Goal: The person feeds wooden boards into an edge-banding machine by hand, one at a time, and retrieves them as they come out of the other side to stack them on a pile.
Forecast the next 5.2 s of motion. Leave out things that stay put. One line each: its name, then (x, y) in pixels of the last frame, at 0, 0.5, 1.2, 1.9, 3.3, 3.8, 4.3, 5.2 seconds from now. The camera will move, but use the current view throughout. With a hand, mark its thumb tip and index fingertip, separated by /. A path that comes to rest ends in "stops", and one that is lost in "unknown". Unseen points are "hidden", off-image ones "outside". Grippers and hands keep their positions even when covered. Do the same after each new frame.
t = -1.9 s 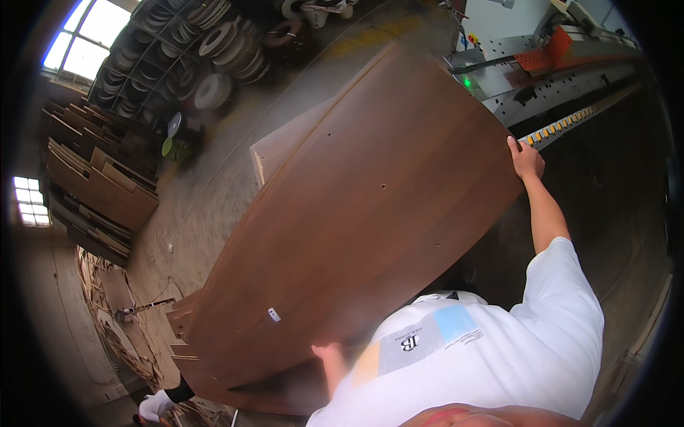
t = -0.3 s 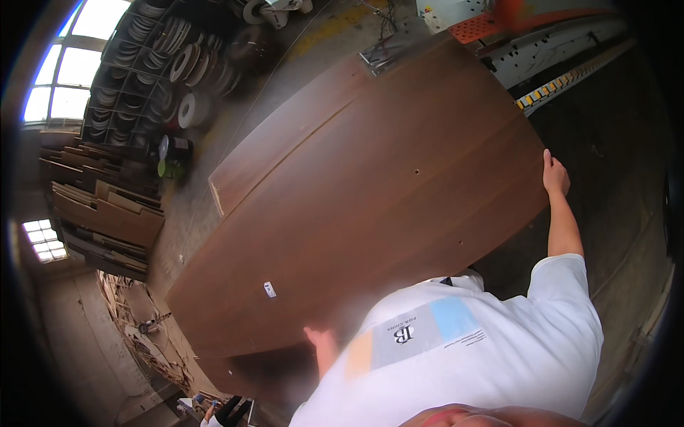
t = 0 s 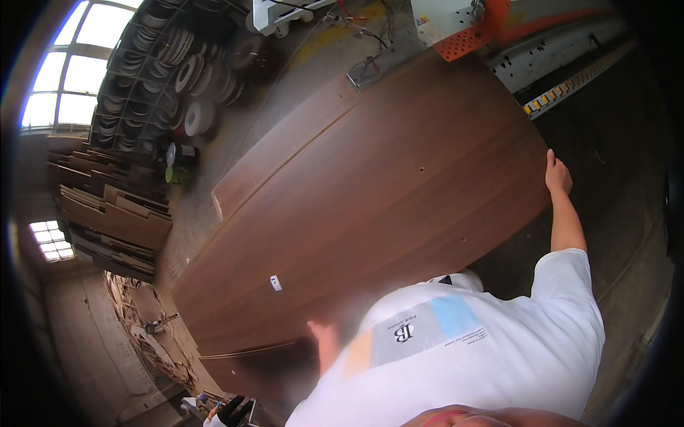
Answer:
large dark brown wooden board: (374, 205) (362, 206) (372, 195) (423, 164) (342, 229) (355, 222) (393, 195) (361, 214)
left hand: (333, 328)/(329, 318) (334, 325)/(332, 322) (312, 314)/(317, 309) (337, 300)/(348, 291) (341, 314)/(351, 313) (317, 306)/(327, 305) (347, 295)/(359, 300) (373, 275)/(352, 260)
right hand: (551, 150)/(552, 161) (552, 150)/(555, 162) (555, 150)/(556, 162) (578, 132)/(583, 135) (434, 254)/(429, 261) (422, 247)/(413, 255) (465, 231)/(456, 238) (476, 222)/(466, 231)

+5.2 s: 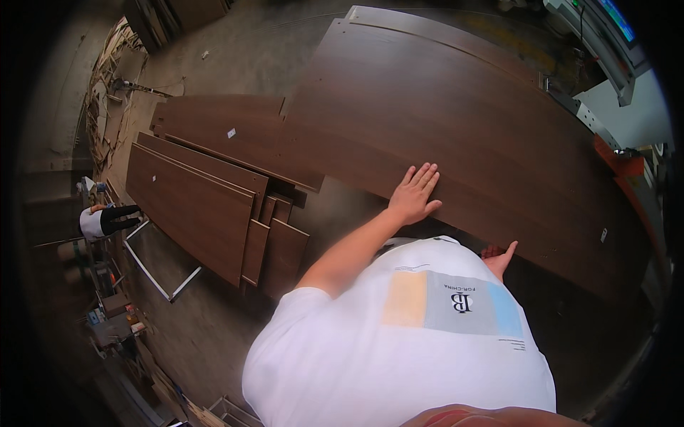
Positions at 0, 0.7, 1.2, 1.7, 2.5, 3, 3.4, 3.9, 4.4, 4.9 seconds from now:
large dark brown wooden board: (476, 149) (393, 138) (472, 171) (600, 229) (646, 251) (648, 271) (635, 267) (633, 332) stops
left hand: (438, 198)/(434, 170) (358, 156)/(347, 132) (377, 216)/(378, 189) (366, 219)/(366, 219) (380, 212)/(383, 206) (401, 223)/(401, 217) (386, 230)/(387, 225) (374, 228)/(378, 225) (363, 241)/(361, 238) (365, 225)/(368, 223)
right hand: (518, 241)/(502, 240) (479, 237)/(468, 241) (459, 228)/(448, 230) (455, 214)/(440, 216) (506, 234)/(492, 232) (535, 246)/(521, 246) (552, 257)/(543, 255) (500, 260)/(493, 265) (472, 296)/(471, 295) (467, 285)/(469, 283)

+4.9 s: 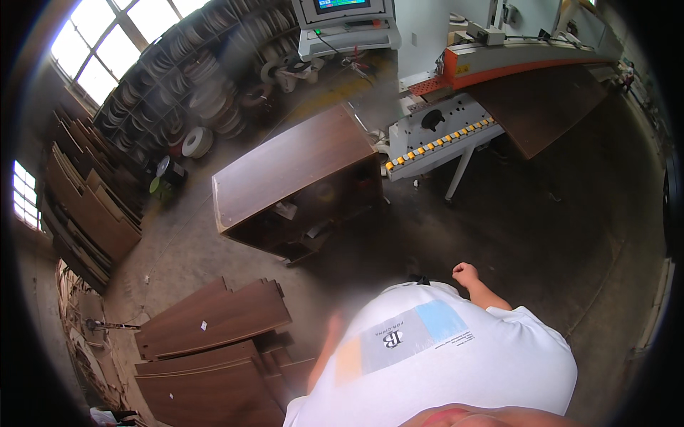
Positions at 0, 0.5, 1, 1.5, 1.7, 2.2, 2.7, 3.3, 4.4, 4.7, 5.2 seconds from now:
large brown wooden board with groove: (200, 398) (200, 398) (200, 398) (200, 398) (200, 398) (200, 398) (200, 398) (200, 398) (233, 409) (220, 411) (208, 410)
left hand: (345, 315)/(346, 312) (352, 327)/(351, 325) (350, 333)/(350, 333) (345, 344)/(348, 345) (350, 339)/(351, 338) (351, 335)/(354, 335) (352, 345)/(354, 344) (350, 374)/(353, 372) outside outside (332, 420)/(344, 422)
right hand: (454, 275)/(454, 273) (441, 274)/(445, 276) (433, 280)/(434, 280) (438, 281)/(439, 281) (422, 273)/(424, 272) (404, 245)/(404, 245) (367, 249)/(369, 248) (344, 273)/(347, 272) (260, 349)/(268, 340) (257, 345)/(264, 340) (283, 326)/(290, 323)

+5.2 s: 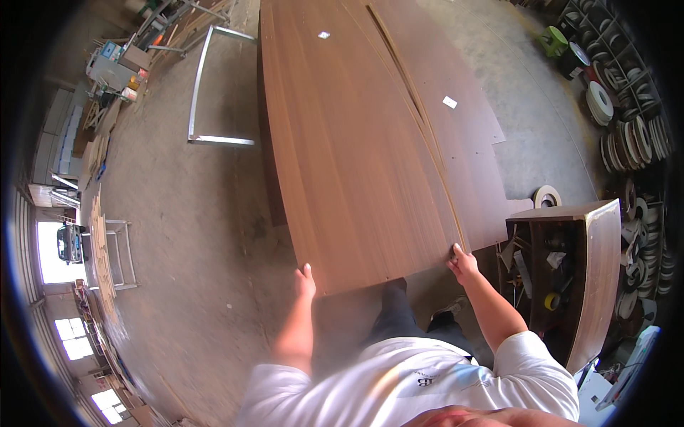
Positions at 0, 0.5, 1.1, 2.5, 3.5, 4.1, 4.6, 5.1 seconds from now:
large brown wooden board with groove: (347, 139) (492, 282) (620, 347) (628, 285) (607, 329) (575, 393) (576, 409) (589, 397)
left hand: (307, 264)/(302, 269) (354, 326)/(351, 325) (494, 354)/(497, 343) (428, 189)/(433, 195) (431, 192)/(426, 198) (488, 232)/(480, 230) (502, 269)/(493, 259) (509, 303)/(508, 281)
right hand: (456, 243)/(458, 251) (507, 291)/(505, 290) (560, 309)/(553, 308) (571, 368)/(560, 374) (534, 397)/(522, 400) outside outside (489, 421)/(475, 419)

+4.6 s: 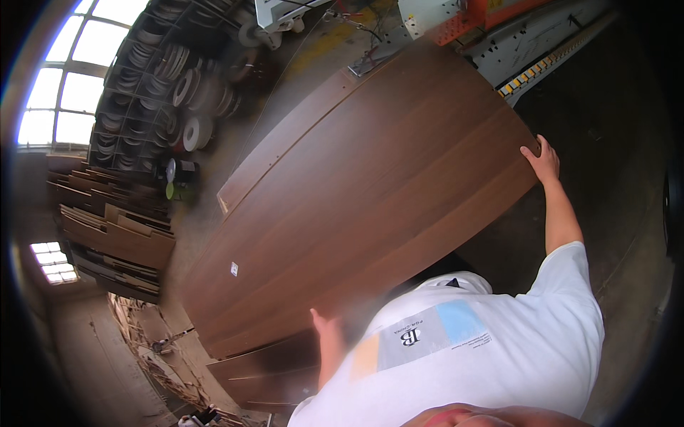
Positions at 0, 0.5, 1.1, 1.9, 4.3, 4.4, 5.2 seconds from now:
large brown wooden board with groove: (353, 203) (337, 206) (347, 190) (415, 145) (345, 213) (347, 213) (358, 204)
left hand: (320, 307)/(323, 305) (332, 305)/(326, 298) (345, 315)/(338, 305) (368, 284)/(367, 279) (279, 229)/(258, 229) (276, 229)/(256, 230) (345, 314)/(321, 305)
right hand: (525, 147)/(541, 135) (501, 187)/(509, 197) (499, 190)/(495, 200) (534, 161)/(530, 172) (456, 246)/(459, 251) (456, 248)/(459, 253) (414, 256)/(419, 263)

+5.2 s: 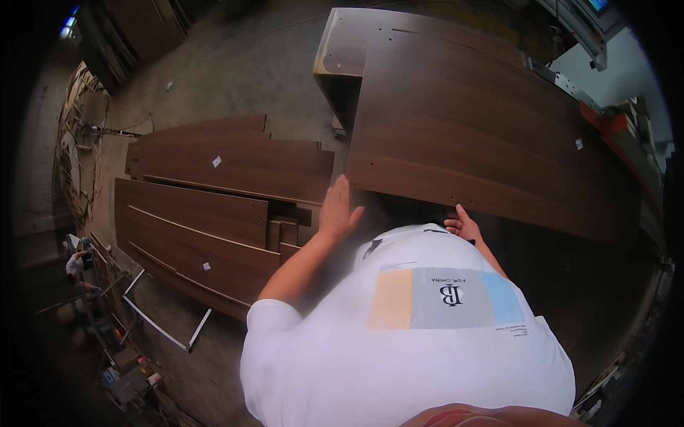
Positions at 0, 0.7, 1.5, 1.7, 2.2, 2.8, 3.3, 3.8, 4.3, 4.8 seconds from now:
large brown wooden board with groove: (492, 128) (550, 156) (561, 165) (571, 170) (591, 180) (604, 188) (612, 198) (618, 195) hidden hidden
left hand: (361, 208)/(346, 181) (347, 218)/(349, 228) (385, 217)/(382, 211) (387, 210)/(385, 207) (430, 205)/(428, 201) (402, 220)/(400, 216) (407, 211)/(406, 207) (402, 224)/(399, 221) (391, 230)/(390, 229) (345, 212)/(350, 214)
right hand: (459, 206)/(450, 216) (449, 203)/(439, 211) (496, 204)/(477, 208) (504, 207)/(488, 212) (535, 213)/(520, 217) (561, 221)/(549, 220) (575, 226)/(564, 227) (474, 237)/(467, 245) (457, 190)/(458, 196) (446, 184)/(452, 187)

